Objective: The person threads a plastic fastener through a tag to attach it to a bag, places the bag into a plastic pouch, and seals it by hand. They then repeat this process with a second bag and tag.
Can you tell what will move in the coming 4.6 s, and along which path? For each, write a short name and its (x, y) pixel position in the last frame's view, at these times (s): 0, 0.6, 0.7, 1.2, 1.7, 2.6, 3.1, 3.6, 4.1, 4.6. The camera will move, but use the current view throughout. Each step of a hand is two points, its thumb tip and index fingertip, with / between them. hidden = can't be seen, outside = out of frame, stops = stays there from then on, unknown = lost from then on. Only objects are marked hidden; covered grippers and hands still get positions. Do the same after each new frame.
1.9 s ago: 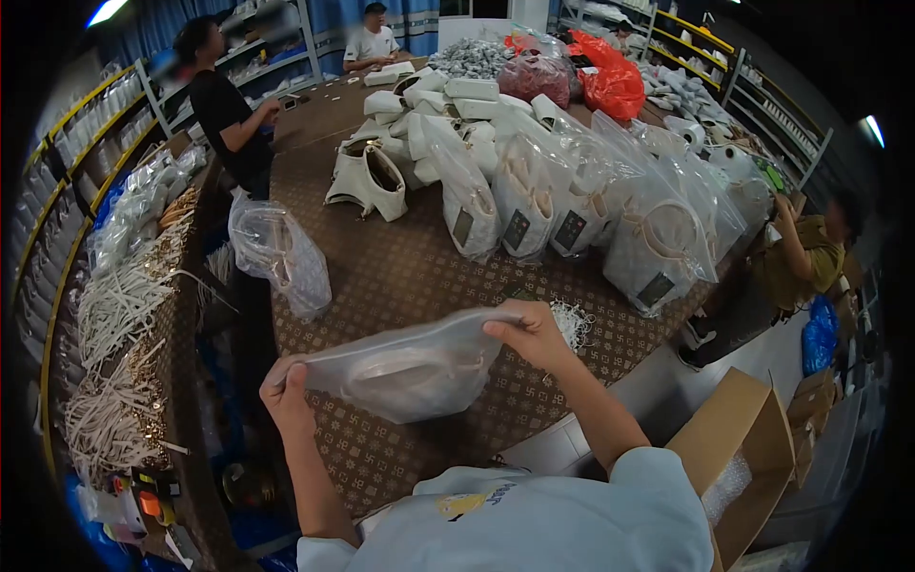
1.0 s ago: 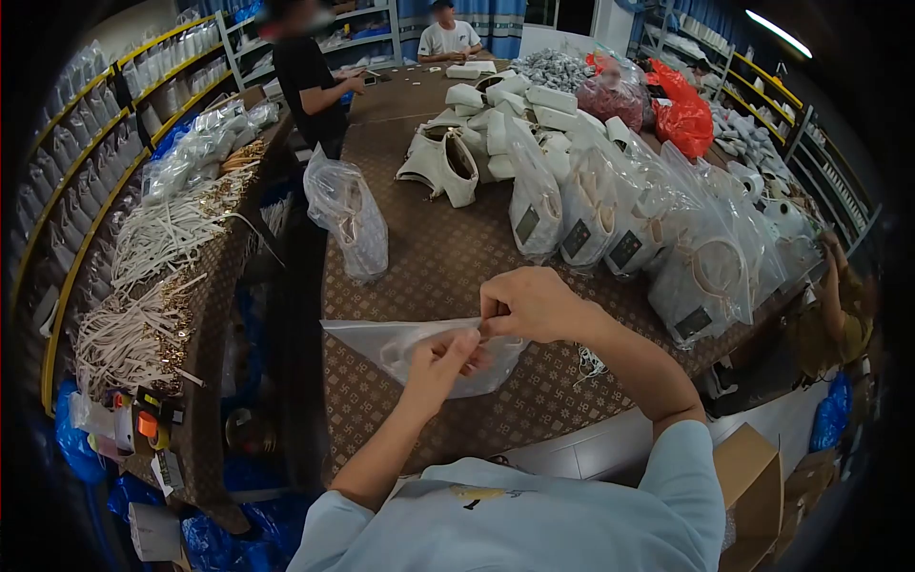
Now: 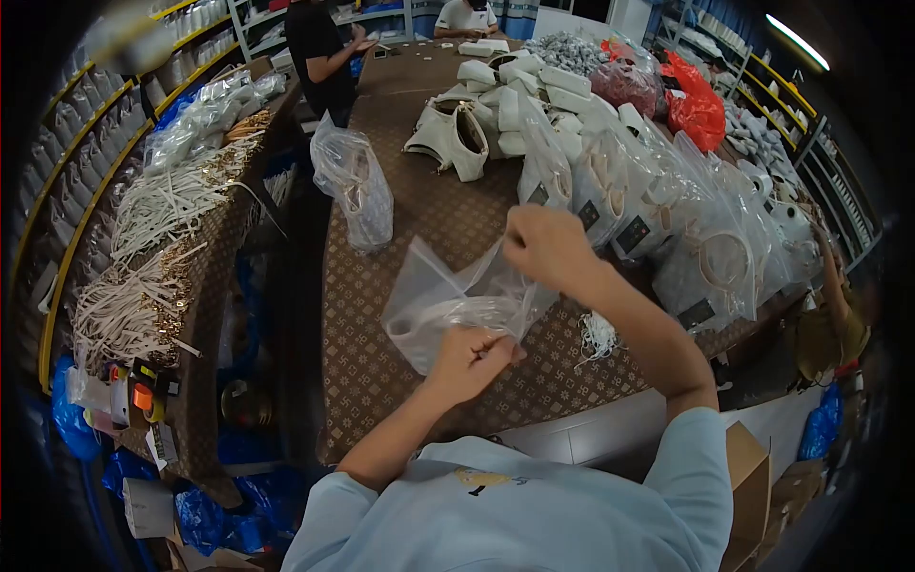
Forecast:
white handbag in clear zip pouch: (455, 306) (453, 310) (455, 314) (457, 308) (465, 290) (463, 311) (476, 305) (466, 311) stops
dark green hang tag: hidden hidden hidden hidden hidden (595, 289) (578, 282) (584, 270) (556, 383) (539, 403)
left hand: (508, 348)/(514, 349) (477, 373)/(487, 372) (472, 373)/(483, 370) (451, 408)/(440, 407) (465, 338)/(443, 317) (473, 323)/(482, 318) (507, 308)/(504, 317) (484, 351)/(466, 342) (538, 373)/(536, 369) (511, 391)/(508, 395)
right hand: (509, 240)/(518, 232) (481, 298)/(476, 278) (472, 290)/(473, 292) (466, 269)/(468, 263) (476, 261)/(480, 270) (501, 330)/(504, 302) (573, 293)/(591, 285) (576, 287)/(597, 282) (552, 399)/(563, 372) (572, 366)/(576, 362)

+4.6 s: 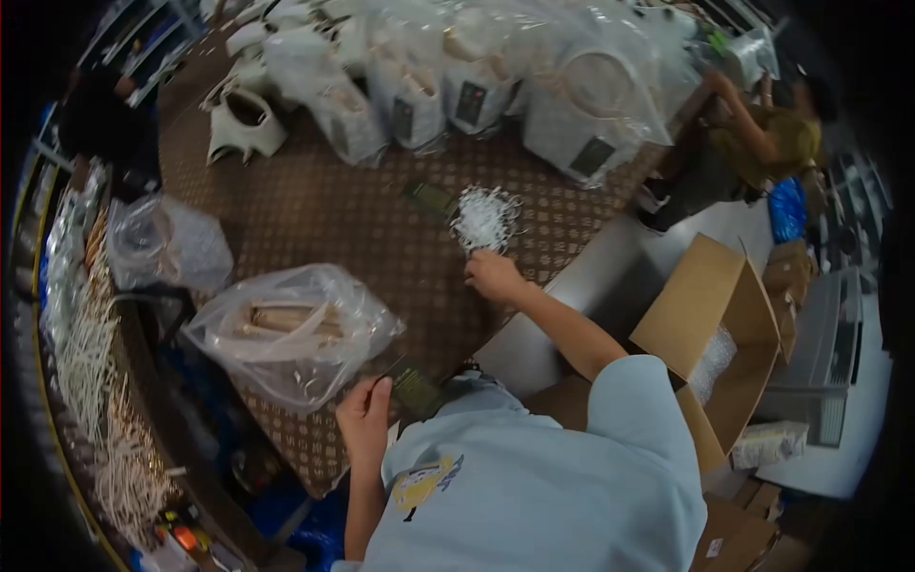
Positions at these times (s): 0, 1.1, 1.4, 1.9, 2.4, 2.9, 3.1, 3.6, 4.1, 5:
dark green hang tag: (412, 390) (450, 406) (432, 415) (381, 413) (356, 408) (346, 407) (353, 403) (366, 427) (346, 441) hidden
thin white plastic tag fastener: (470, 257) (426, 333) (406, 367) (401, 359) (367, 361) (345, 352) (350, 350) (378, 375) hidden hidden
left hand: (385, 382)/(389, 382) (405, 380)/(401, 363) (399, 387)/(396, 376) (364, 384)/(344, 360) (362, 394)/(349, 375) (350, 388)/(337, 369) (352, 384)/(342, 365) (366, 391)/(370, 376) (358, 408)/(350, 401) (319, 332)/(328, 327)
right hand: (468, 283)/(470, 276) (416, 374)/(397, 351) (416, 392)/(381, 351) (408, 364)/(408, 354) (372, 372)/(379, 367) (349, 364)/(355, 359) (353, 353)/(354, 342) (377, 378)/(383, 373) (390, 383)/(381, 351) (334, 323)/(334, 314)

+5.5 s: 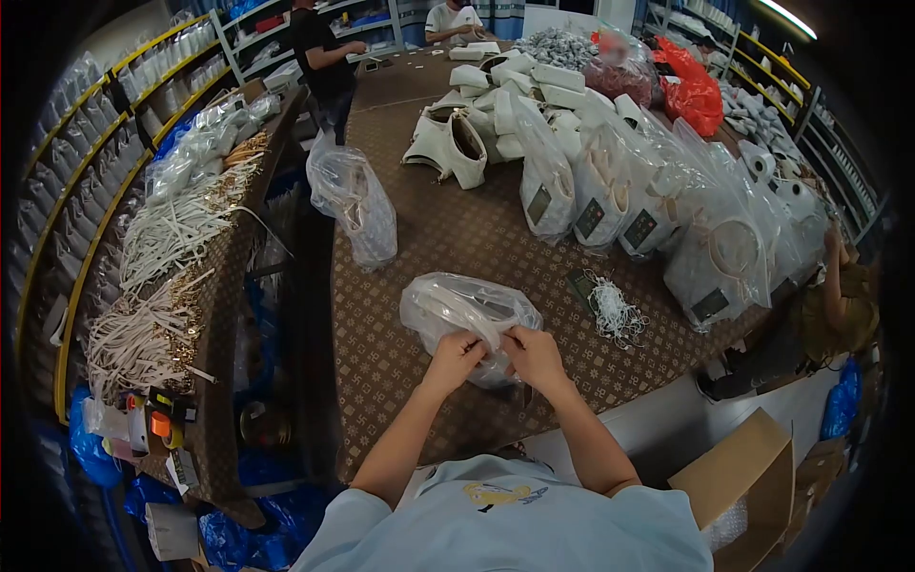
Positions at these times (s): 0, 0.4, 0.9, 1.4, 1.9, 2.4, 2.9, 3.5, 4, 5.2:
dark green hang tag: hidden hidden hidden hidden hidden hidden hidden (511, 384) hidden (497, 403)
left hand: (485, 346)/(486, 349) (485, 345)/(483, 343) (457, 358)/(459, 358) (492, 395)/(492, 399) (528, 392)/(520, 380) (556, 369)/(544, 366) (540, 357)/(541, 364) (508, 385)/(509, 381) (518, 388)/(514, 379) (499, 381)/(502, 375)
right hand: (504, 338)/(503, 339) (505, 344)/(503, 344) (472, 364)/(468, 351) (485, 351)/(489, 349) (516, 316)/(516, 322) (522, 315)/(520, 320) (528, 320)/(527, 323) (506, 336)/(510, 336) (511, 334)/(514, 330) (514, 375)/(515, 367)

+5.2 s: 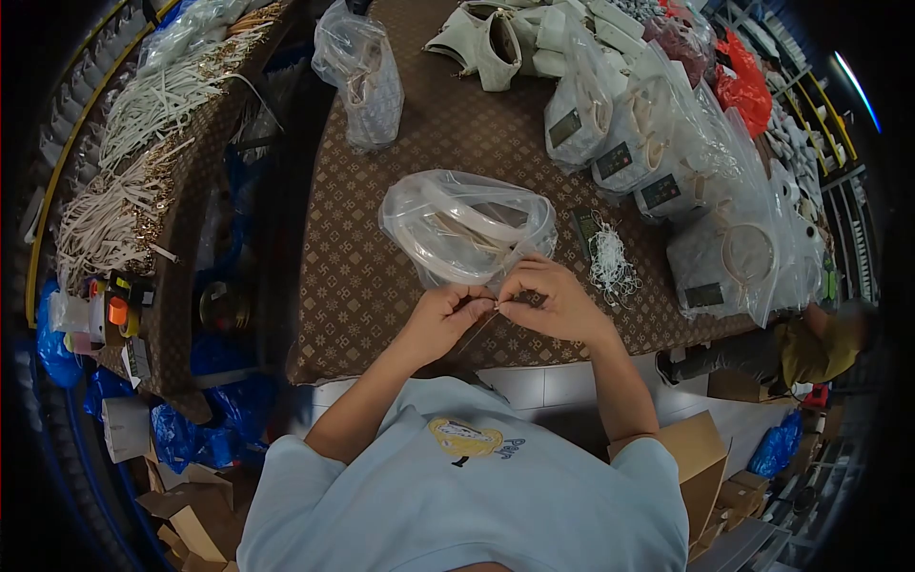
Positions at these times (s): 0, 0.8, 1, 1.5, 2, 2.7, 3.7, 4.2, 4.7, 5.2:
white handbag in clear zip pouch: (466, 229) (466, 229) (466, 229) (466, 229) (470, 222) (471, 223) (466, 221) (486, 225) (489, 217) (476, 219)
dark green hang tag: (479, 333) (492, 334) (475, 332) (471, 323) (478, 264) (468, 232) (459, 252) (481, 271) (506, 293) (502, 292)
thin white plastic tag fastener: (496, 305) (494, 296) (492, 288) (486, 283) hidden hidden hidden hidden hidden hidden
left hand: (487, 308)/(490, 302) (486, 300)/(484, 292) (480, 289)/(485, 285) (476, 285)/(483, 282) (414, 276)/(432, 245) (410, 272)/(422, 252) (419, 309)/(416, 304) (433, 247)/(428, 232) (385, 138)/(394, 100) (363, 145)/(366, 139)
right hand: (507, 306)/(510, 298) (504, 305)/(509, 296) (507, 310)/(501, 287) (500, 304)/(493, 279) (520, 259)/(523, 252) (507, 242)/(514, 233) (486, 239)/(492, 236) (589, 236)/(591, 204) (610, 238)/(617, 211) (608, 214)/(605, 219)

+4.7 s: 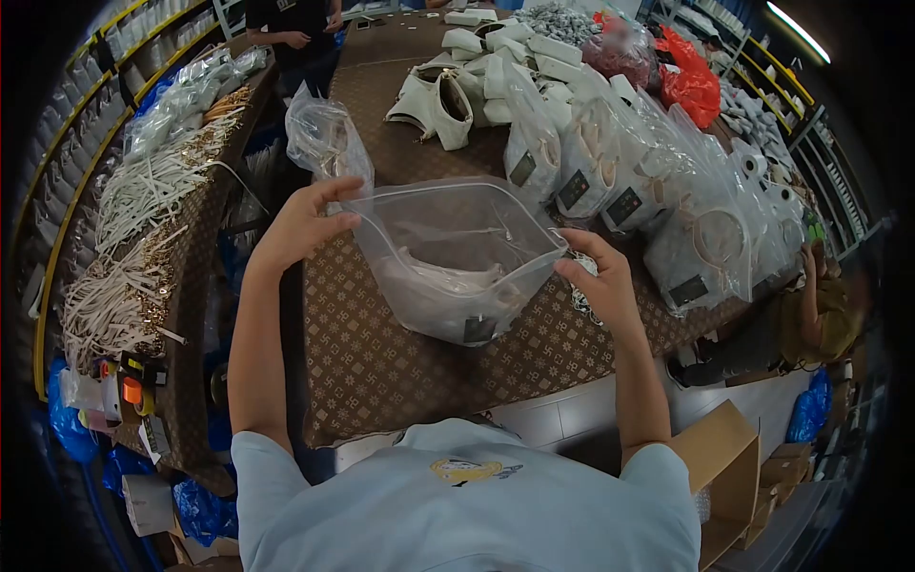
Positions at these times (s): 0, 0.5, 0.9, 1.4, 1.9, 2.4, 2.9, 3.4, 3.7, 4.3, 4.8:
white handbag in clear zip pouch: (455, 267) (442, 271) (443, 272) (459, 258) (478, 276) (479, 265) (483, 271) (458, 273) (464, 278) (457, 280) (436, 292)
dark green hang tag: (479, 329) (471, 330) (475, 321) (507, 330) (538, 338) (536, 331) (517, 320) (493, 322) (500, 322) (495, 332) (460, 335)
left hand: (356, 216)/(359, 182) (340, 224)/(342, 219) (337, 250)/(336, 233) (550, 258)/(554, 242) (538, 272)/(531, 269) (562, 273)/(569, 252) (382, 238)/(374, 174) (342, 226)/(344, 220) (339, 224)/(341, 214) (552, 256)/(551, 247) (376, 248)/(371, 239)
right hand: (562, 262)/(564, 237) (554, 242)/(554, 247) (572, 231)/(582, 245) (599, 224)/(594, 212) (567, 256)/(571, 250) (563, 279)/(569, 260) (577, 259)/(580, 256) (563, 257)/(571, 250) (570, 256)/(574, 253) (571, 262)/(579, 260) (575, 260)/(582, 259)

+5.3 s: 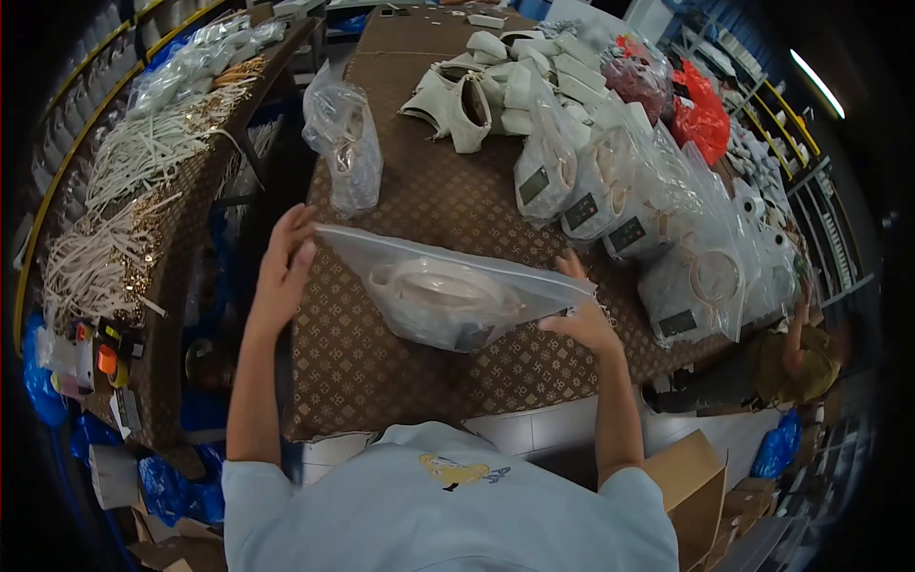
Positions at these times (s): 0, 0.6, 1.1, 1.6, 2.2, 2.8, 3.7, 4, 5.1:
white handbag in clear zip pouch: (449, 296) (572, 303) (669, 303) (679, 291) (683, 278) stops
dark green hang tag: (470, 339) (604, 339) (651, 337) (657, 326) (658, 308) stops
white handbag in clear zip pouch: (343, 139) (343, 139) (343, 139) (343, 139) (343, 139) (377, 198) (462, 274) (471, 271) (473, 279)
left hand: (309, 242)/(304, 207) (392, 335)/(384, 313) (388, 335)/(380, 313) (388, 334)/(380, 311) (343, 155)/(296, 169) (302, 120)/(331, 120) (384, 206)/(381, 205) (475, 268)/(469, 265) (529, 289)/(529, 294)
right hand: (544, 317)/(569, 255) (601, 354)/(605, 342) (668, 343)/(679, 341) (639, 282)/(624, 298) (609, 311)/(620, 313) (532, 283)/(550, 257) (529, 227)/(528, 206) (543, 241)/(542, 234) (552, 211)/(563, 207)

